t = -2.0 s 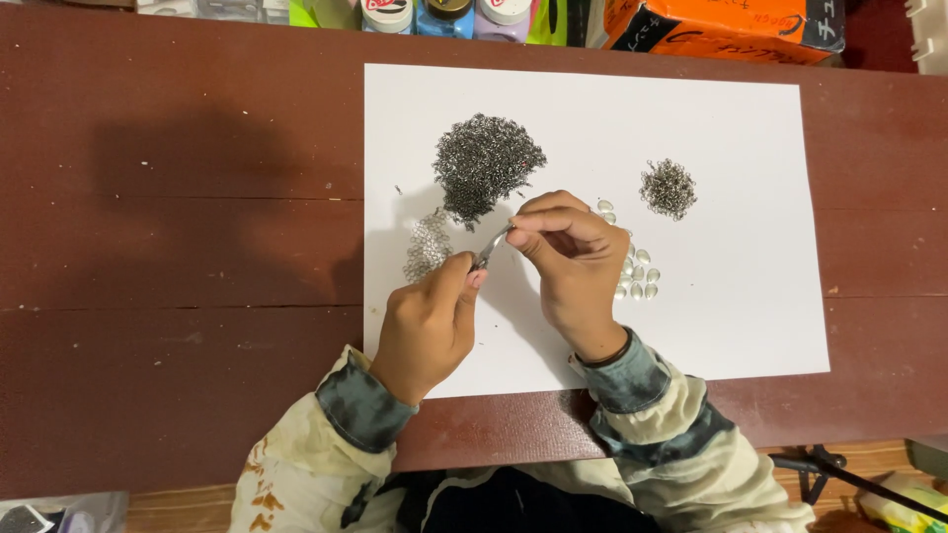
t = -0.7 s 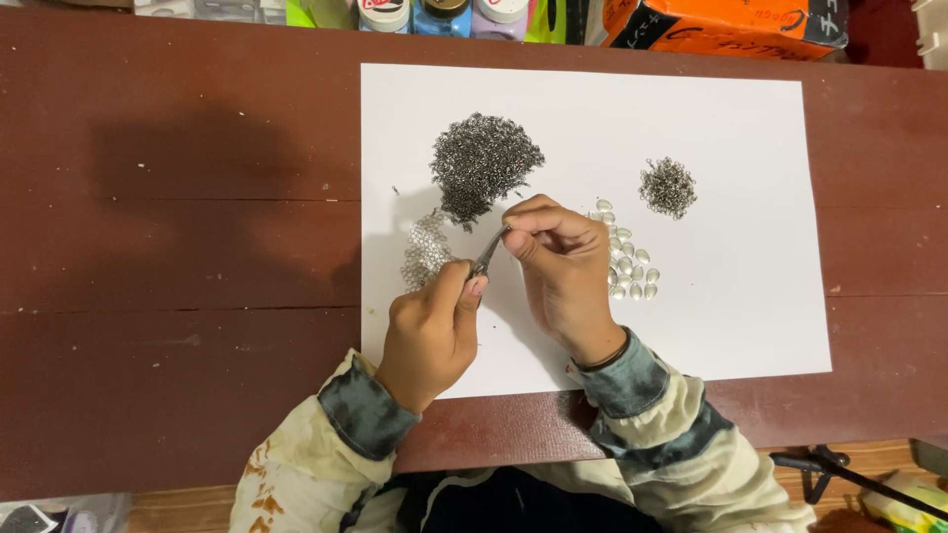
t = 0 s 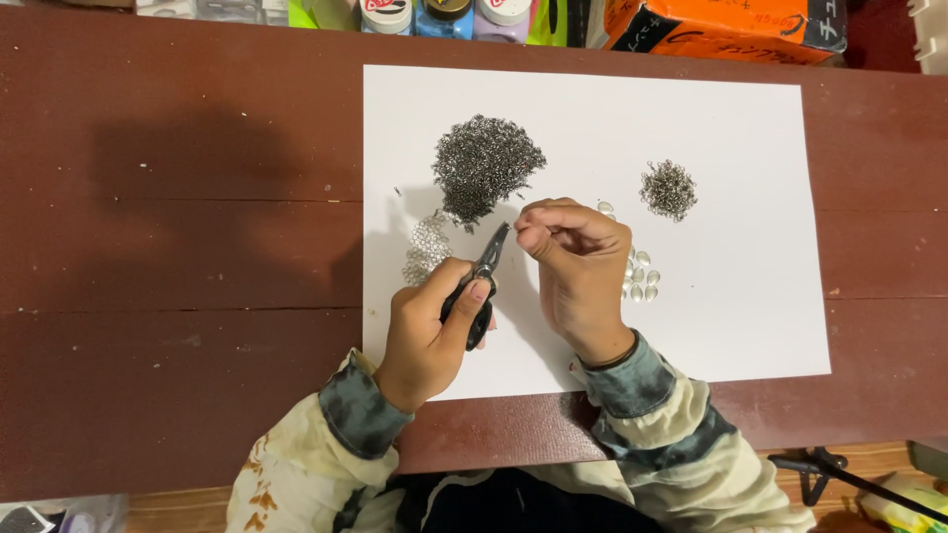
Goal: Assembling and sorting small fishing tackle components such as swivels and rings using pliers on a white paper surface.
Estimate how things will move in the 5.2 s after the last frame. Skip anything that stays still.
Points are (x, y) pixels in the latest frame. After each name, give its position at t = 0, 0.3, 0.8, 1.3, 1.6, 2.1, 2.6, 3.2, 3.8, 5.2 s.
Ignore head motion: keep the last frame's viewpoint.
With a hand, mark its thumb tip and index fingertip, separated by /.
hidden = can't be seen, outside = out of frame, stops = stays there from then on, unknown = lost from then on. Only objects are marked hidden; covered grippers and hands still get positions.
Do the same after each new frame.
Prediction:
right hand: (516, 230)/(530, 214) (509, 231)/(511, 218) (511, 232)/(510, 226) (510, 239)/(512, 225) (511, 238)/(515, 224) (507, 239)/(515, 227) (509, 236)/(512, 227) (510, 235)/(511, 227) (508, 238)/(514, 221) (521, 232)/(532, 184)

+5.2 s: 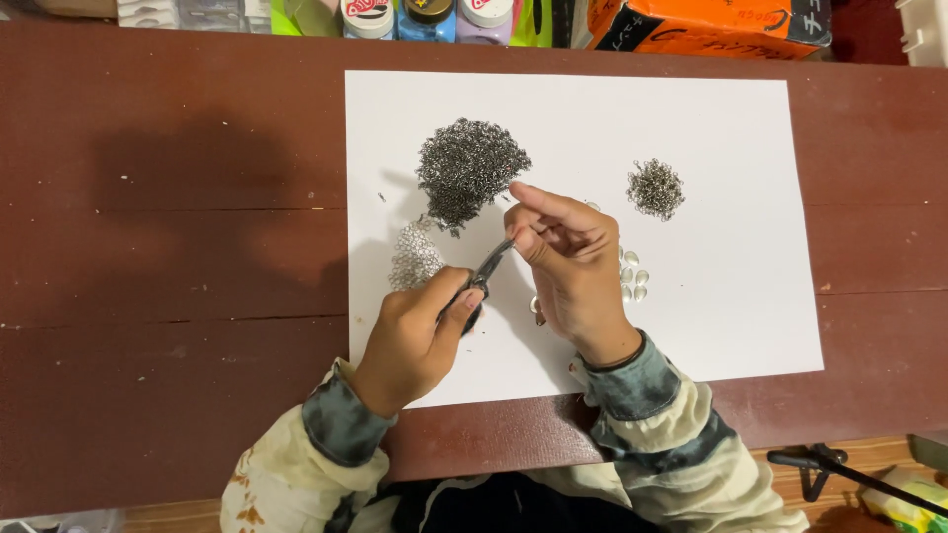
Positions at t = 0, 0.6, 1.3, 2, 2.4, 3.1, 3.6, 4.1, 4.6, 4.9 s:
black-handled pliers: (477, 280) (479, 278) (474, 276) (479, 278) (475, 279) (475, 278) (469, 279) (443, 259) (402, 238) (388, 231)
small metal swivel with ring: (514, 238) (522, 246) (518, 243) (517, 237) (516, 238) (510, 239) (506, 241) (506, 209) (470, 228) (439, 252)
left hand: (470, 291)/(479, 299) (474, 288)/(480, 277) (463, 284)/(466, 275) (472, 289)/(479, 309) (469, 290)/(475, 303) (467, 289)/(474, 299) (462, 290)/(468, 300) (436, 273)/(443, 276) (396, 251)/(414, 260) (382, 244)/(402, 251)
right hand: (508, 233)/(518, 185) (518, 235)/(528, 177) (513, 235)/(522, 173) (513, 235)/(526, 157) (512, 236)/(526, 158) (509, 233)/(528, 151) (506, 239)/(526, 151) (513, 215)/(508, 202) (481, 215)/(478, 222) (438, 254)/(436, 251)

